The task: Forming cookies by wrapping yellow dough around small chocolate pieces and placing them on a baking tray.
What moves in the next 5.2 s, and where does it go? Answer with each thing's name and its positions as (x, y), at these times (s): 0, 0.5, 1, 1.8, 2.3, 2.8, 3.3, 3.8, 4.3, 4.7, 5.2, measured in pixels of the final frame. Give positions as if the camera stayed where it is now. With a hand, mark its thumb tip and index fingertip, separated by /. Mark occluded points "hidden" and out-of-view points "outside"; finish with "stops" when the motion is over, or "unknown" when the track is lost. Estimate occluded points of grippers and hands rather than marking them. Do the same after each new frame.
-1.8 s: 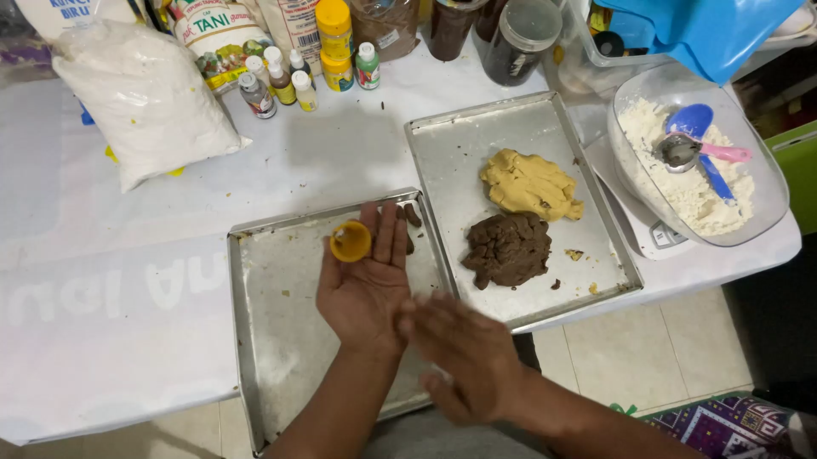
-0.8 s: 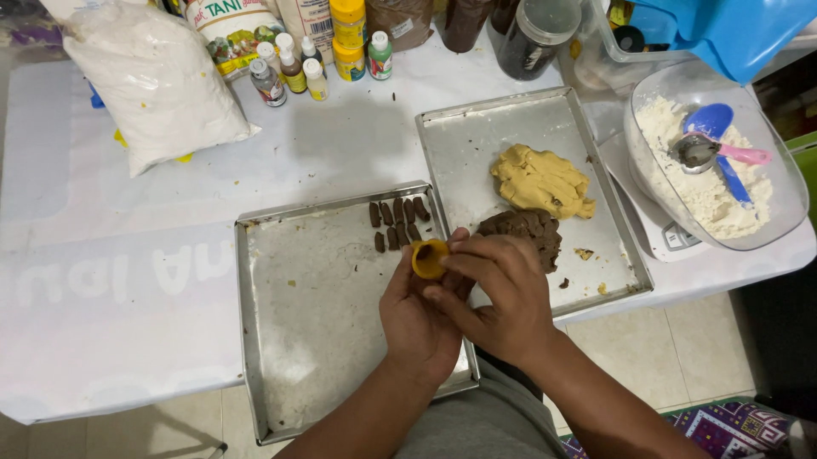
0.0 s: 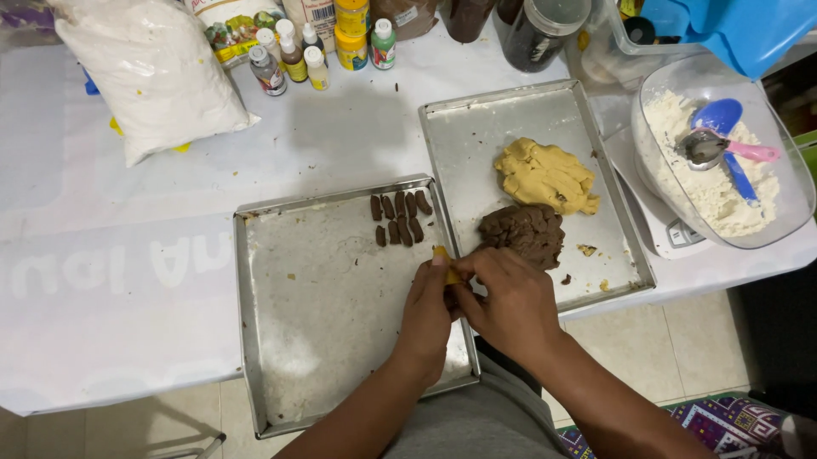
yellow cone-shaped nozzle: (446, 265) (446, 257) (432, 241) (442, 243) (440, 236) (444, 236) (443, 238) (445, 242) (441, 241) (447, 253) (444, 250)
left hand: (437, 255)/(459, 273) (442, 244)/(459, 265) (434, 243)/(453, 261) (441, 230)/(459, 244) (437, 225)/(457, 238) (444, 221)/(445, 229) (439, 227)/(446, 235) (442, 234)/(461, 249) (439, 229)/(464, 249) (439, 239)/(459, 261) (440, 243)/(453, 256)
right hand: (458, 275)/(461, 272) (458, 262)/(461, 258) (452, 251)/(451, 250) (455, 251)/(451, 241) (461, 279)/(444, 254) (445, 289)/(446, 252) (433, 294)/(439, 236) (433, 291)/(440, 236) (439, 307)/(442, 255) (480, 244)/(453, 227) (464, 233)/(434, 226)

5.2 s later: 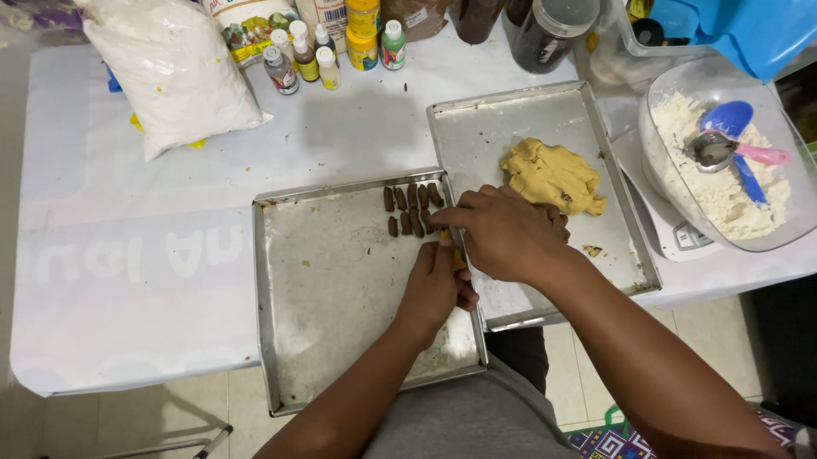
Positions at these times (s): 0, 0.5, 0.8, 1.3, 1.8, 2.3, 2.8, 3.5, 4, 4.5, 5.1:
yellow cone-shaped nozzle: (451, 249) (447, 262) (435, 281) (432, 288) (431, 288) (421, 280) (421, 278) (429, 274) (425, 276) (431, 277) (434, 265)
left hand: (447, 242)/(460, 254) (455, 248)/(455, 264) (455, 280)/(439, 283) (452, 290)/(438, 289) (448, 291)/(439, 290) (436, 284)/(435, 276) (435, 283)/(435, 279) (446, 279)/(441, 272) (440, 281)/(438, 275) (447, 282)/(445, 278) (418, 252)/(453, 271)
right hand: (471, 232)/(441, 224) (461, 223)/(442, 214) (455, 250)/(450, 225) (448, 226)/(455, 217) (456, 236)/(459, 217) (521, 272)/(547, 228) (534, 273)/(571, 227) (544, 287)/(572, 235) (529, 285)/(515, 261) (498, 272)/(493, 266) (500, 269)/(500, 255)

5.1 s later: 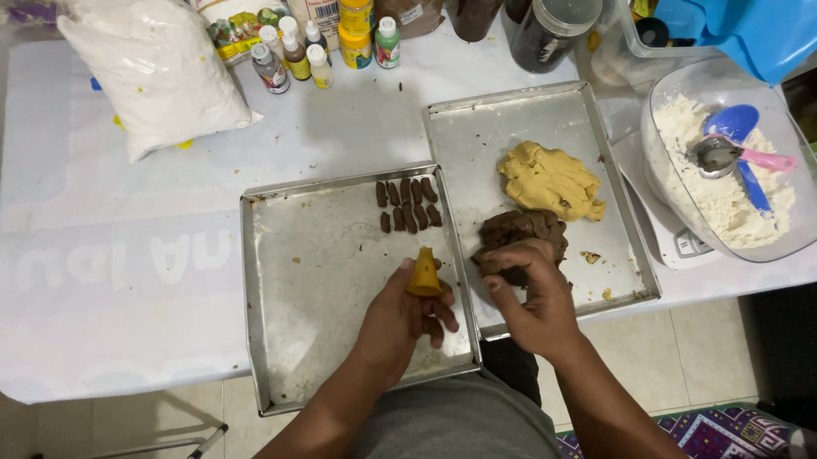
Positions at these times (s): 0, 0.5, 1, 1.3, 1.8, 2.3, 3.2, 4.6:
small chocolate dough lump: hidden hidden hidden hidden (493, 265) (481, 277) hidden hidden
left hand: (408, 259)/(444, 279) (402, 254)/(439, 255) (402, 254)/(432, 253) (400, 253)/(434, 254) (400, 254)/(432, 252) (410, 252)/(442, 251) (410, 255)/(443, 255) (410, 270)/(442, 269)
right hand: (492, 278)/(492, 263) (503, 278)/(511, 263) (499, 282)/(485, 270) (494, 279)/(486, 270) (499, 267)/(480, 245) (494, 287)/(472, 260) (534, 274)/(518, 250) (441, 282)/(436, 268)

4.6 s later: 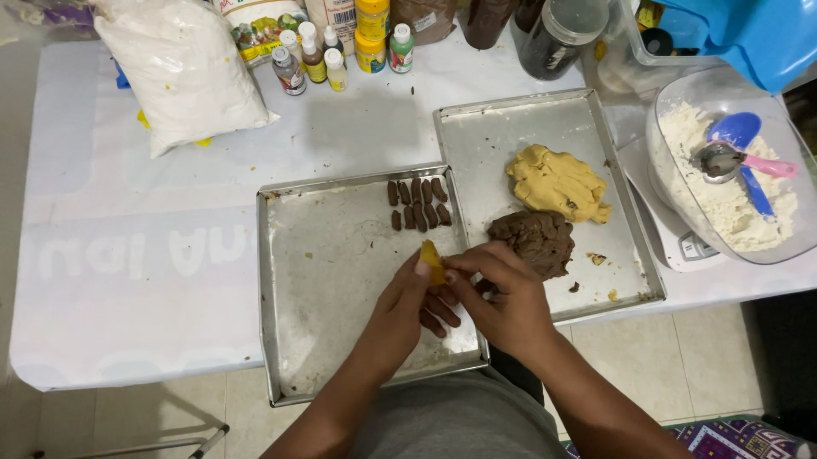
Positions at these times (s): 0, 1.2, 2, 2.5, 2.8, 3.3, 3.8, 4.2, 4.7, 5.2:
yellow cone-shaped nozzle: (431, 263) (380, 239) (378, 234) (379, 226) (379, 225) (378, 235) (378, 239) (378, 245) stops
left hand: (424, 262)/(453, 264) (376, 245)/(397, 232) (373, 239)/(390, 232) (374, 238)/(389, 234) (378, 239)/(390, 236) (376, 244)/(390, 241) (377, 251)/(392, 245) (378, 260)/(396, 242) (353, 237)/(388, 230) (361, 228)/(390, 226)
right hand: (452, 276)/(448, 262) (391, 253)/(398, 263) (380, 254)/(394, 253) (378, 253)/(391, 258) (381, 254)/(393, 259) (380, 263)/(392, 269) (380, 263)/(392, 268) (383, 262)/(394, 265) (384, 267)/(394, 272) (384, 271)/(393, 274)

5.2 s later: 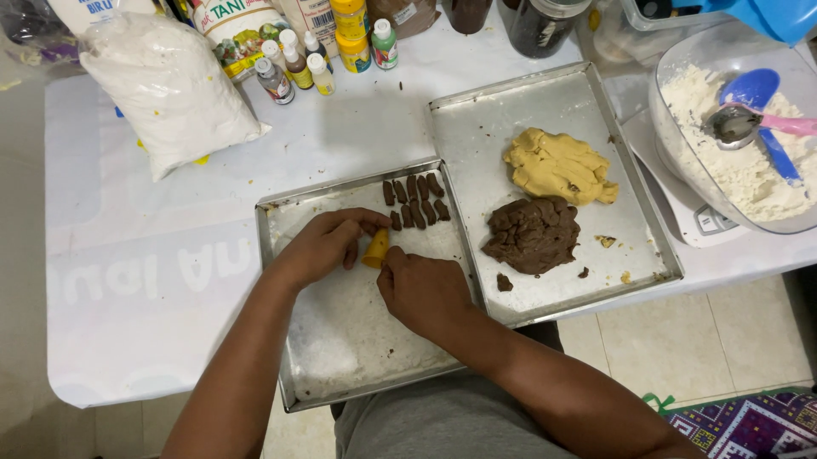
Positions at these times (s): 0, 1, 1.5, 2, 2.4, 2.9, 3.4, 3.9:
yellow cone-shaped nozzle: (375, 250) (393, 260) (436, 255) (488, 255) (488, 255) (495, 261) (617, 231) (615, 235)
left hand: (357, 232)/(388, 226) (367, 229)/(394, 220) (370, 228)/(384, 211) (371, 244)/(386, 224) (384, 235)/(382, 212) (395, 233)/(390, 201) (490, 262)/(485, 232) (502, 284)/(483, 273)
right hand: (385, 271)/(395, 273) (404, 268)/(407, 291) (443, 268)/(433, 291) (494, 274)/(481, 293) (493, 273)/(480, 296) (499, 285)/(490, 301) (608, 250)/(590, 263) (607, 250)/(584, 267)

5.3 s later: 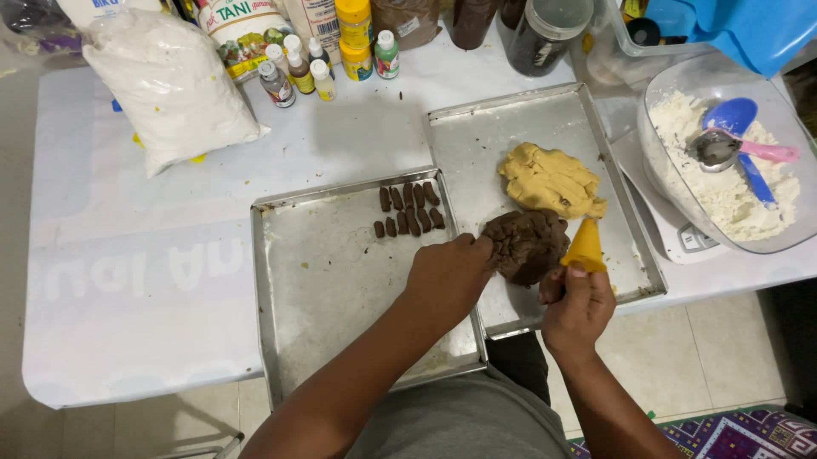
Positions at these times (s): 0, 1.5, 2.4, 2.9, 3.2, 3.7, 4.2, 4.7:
yellow cone-shaped nozzle: (585, 246) (453, 236) (574, 208) (626, 202) (616, 205) (595, 206) (595, 208) (576, 214)
small chocolate dough lump: hidden hidden hidden hidden hidden (492, 291) (496, 280) (494, 307)
left hand: (485, 268)/(479, 259) (434, 262)/(468, 290) (469, 247)/(480, 277) (502, 237)/(511, 223) (504, 239)/(500, 232) (480, 236)/(490, 242) (479, 300)/(487, 297) (520, 316)/(517, 296)
right hand: (577, 266)/(558, 281) (450, 255)/(441, 246) (566, 227)/(536, 234) (614, 223)/(594, 232) (606, 230)/(586, 239) (587, 230)/(567, 244) (587, 232)/(567, 248) (568, 236)/(547, 253)

